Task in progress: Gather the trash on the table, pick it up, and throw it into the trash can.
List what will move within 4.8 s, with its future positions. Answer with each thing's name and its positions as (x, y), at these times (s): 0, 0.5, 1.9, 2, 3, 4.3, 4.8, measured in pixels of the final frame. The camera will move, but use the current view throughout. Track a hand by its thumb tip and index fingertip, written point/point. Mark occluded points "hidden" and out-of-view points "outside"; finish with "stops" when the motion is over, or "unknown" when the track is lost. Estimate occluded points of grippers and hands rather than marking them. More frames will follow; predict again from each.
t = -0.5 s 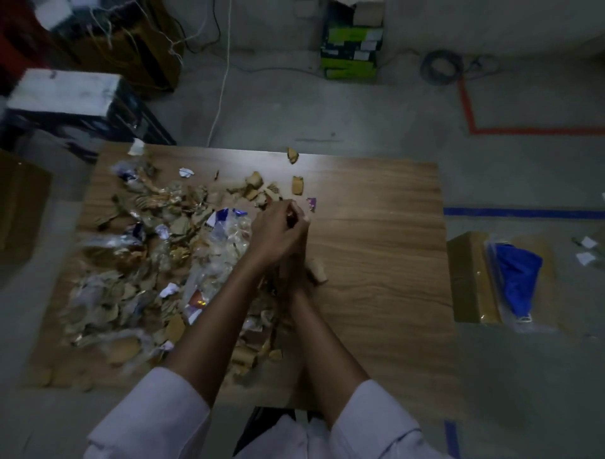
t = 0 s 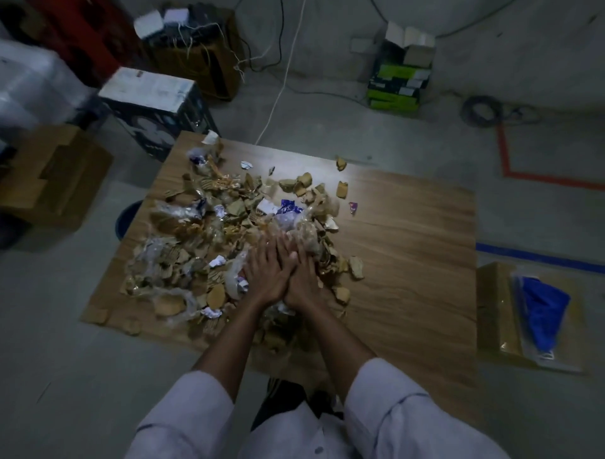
pile of cardboard, paper and plastic scraps: (246, 251) (242, 248) (250, 239) (247, 236) (210, 264) (225, 256) (236, 247)
left hand: (295, 253)/(273, 233) (288, 221)/(279, 209) (313, 169)/(311, 183) (306, 171)/(306, 183) (240, 263)/(235, 240) (262, 319)/(248, 271) (274, 328)/(284, 298)

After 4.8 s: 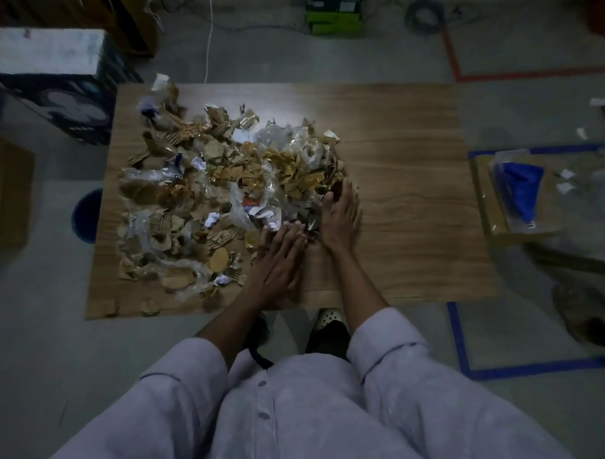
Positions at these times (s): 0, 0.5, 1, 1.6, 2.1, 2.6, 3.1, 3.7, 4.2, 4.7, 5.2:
pile of cardboard, paper and plastic scraps: (236, 194) (226, 198) (221, 193) (219, 182) (223, 180) (219, 179) (229, 178) (219, 166) (228, 176) (221, 155) (230, 164)
left hand: (300, 263)/(302, 232) (226, 272)/(195, 284) (225, 249)/(191, 240) (178, 232)/(158, 222) (144, 283)/(114, 290) (143, 200)/(124, 203) (148, 209)/(156, 212) (206, 162)/(196, 146) (164, 188)/(182, 195) (113, 122)/(112, 123) (153, 126)/(149, 128)
right hand: (332, 193)/(347, 183) (243, 285)/(239, 255) (233, 270)/(228, 245) (199, 260)/(196, 235) (137, 262)/(131, 240) (204, 249)/(196, 228) (149, 209)/(151, 181) (214, 162)/(210, 126) (173, 194)/(191, 181) (123, 130)/(128, 82) (159, 138)/(157, 127)

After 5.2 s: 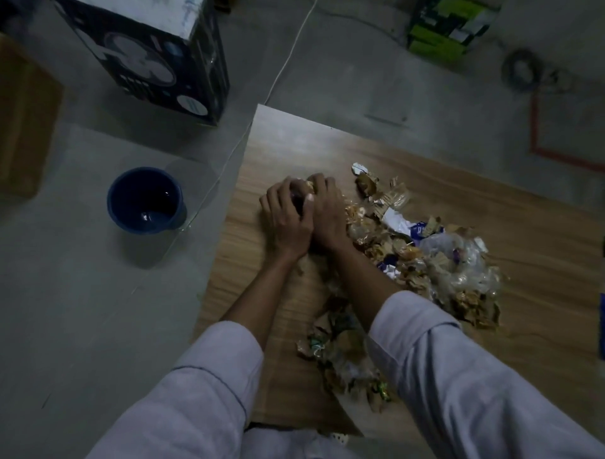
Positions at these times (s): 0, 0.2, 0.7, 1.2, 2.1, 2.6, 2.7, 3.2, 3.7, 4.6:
pile of cardboard, paper and plastic scraps: (388, 270) (393, 277) (419, 304) (426, 317) (432, 316) (432, 329) (440, 335) (477, 379) (438, 335) (450, 340)
left hand: (308, 194)/(291, 184) (308, 195)/(303, 188) (389, 262)/(376, 244) (377, 258)/(371, 249) (403, 197)/(405, 194) (430, 296)/(422, 280) (435, 290)/(424, 279) (475, 333)/(465, 317) (394, 383)/(350, 380) (427, 391)/(421, 375)
right hand: (299, 198)/(297, 182) (301, 199)/(307, 189) (388, 266)/(385, 238) (385, 273)/(391, 241) (394, 203)/(394, 194) (427, 301)/(425, 278) (432, 301)/(432, 275) (507, 345)/(505, 324) (522, 376)/(516, 361) (482, 380)/(461, 362)

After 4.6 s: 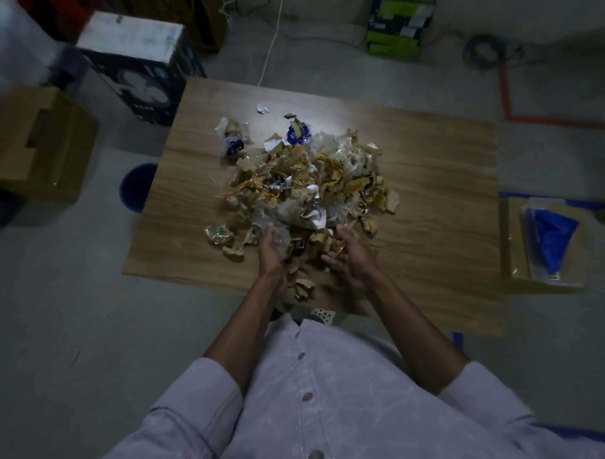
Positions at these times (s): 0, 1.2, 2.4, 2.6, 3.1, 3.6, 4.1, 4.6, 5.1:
pile of cardboard, paper and plastic scraps: (304, 194) (303, 189) (294, 187) (289, 188) (283, 186) (290, 189) (288, 185) (289, 190) (288, 191)
left hand: (277, 222)/(291, 229) (283, 224)/(287, 227) (251, 203)/(255, 213) (247, 183)/(261, 200) (286, 158)/(305, 174) (295, 165)/(310, 176) (271, 136)/(289, 150) (301, 166)/(298, 141) (295, 167)/(315, 173)
right hand: (336, 226)/(336, 228) (325, 224)/(324, 213) (280, 207)/(278, 192) (284, 190)/(283, 174) (282, 163)/(293, 173) (279, 190)/(286, 183) (320, 169)/(294, 174) (310, 150)/(307, 149) (293, 156)/(306, 161)

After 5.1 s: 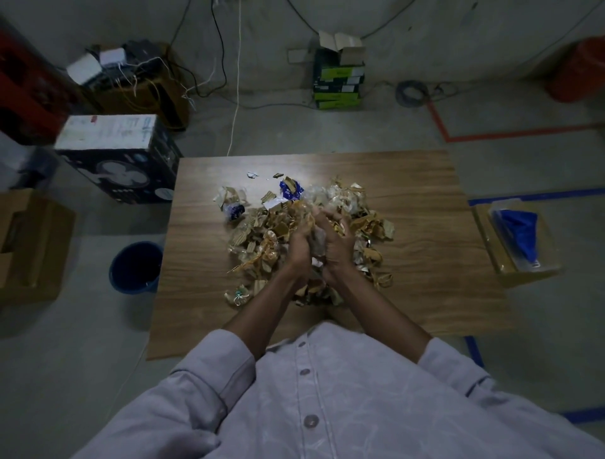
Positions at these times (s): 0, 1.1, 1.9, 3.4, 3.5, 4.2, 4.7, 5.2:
handful of cardboard and plastic scraps: hidden (324, 238) (342, 226) (311, 236) (297, 236) (86, 244) (112, 264) (124, 266)
left hand: (309, 219)/(324, 221) (317, 224)/(304, 218) (322, 200)/(326, 197) (294, 229)/(298, 214) (272, 227)/(282, 219) (67, 240)/(78, 236) (102, 258)/(115, 258) (106, 256)/(122, 266)
right hand: (310, 211)/(317, 213) (314, 239)/(335, 216) (332, 234)/(349, 199) (305, 234)/(311, 227) (292, 236)/(296, 224) (68, 248)/(85, 231) (94, 253)/(119, 248) (127, 243)/(126, 256)

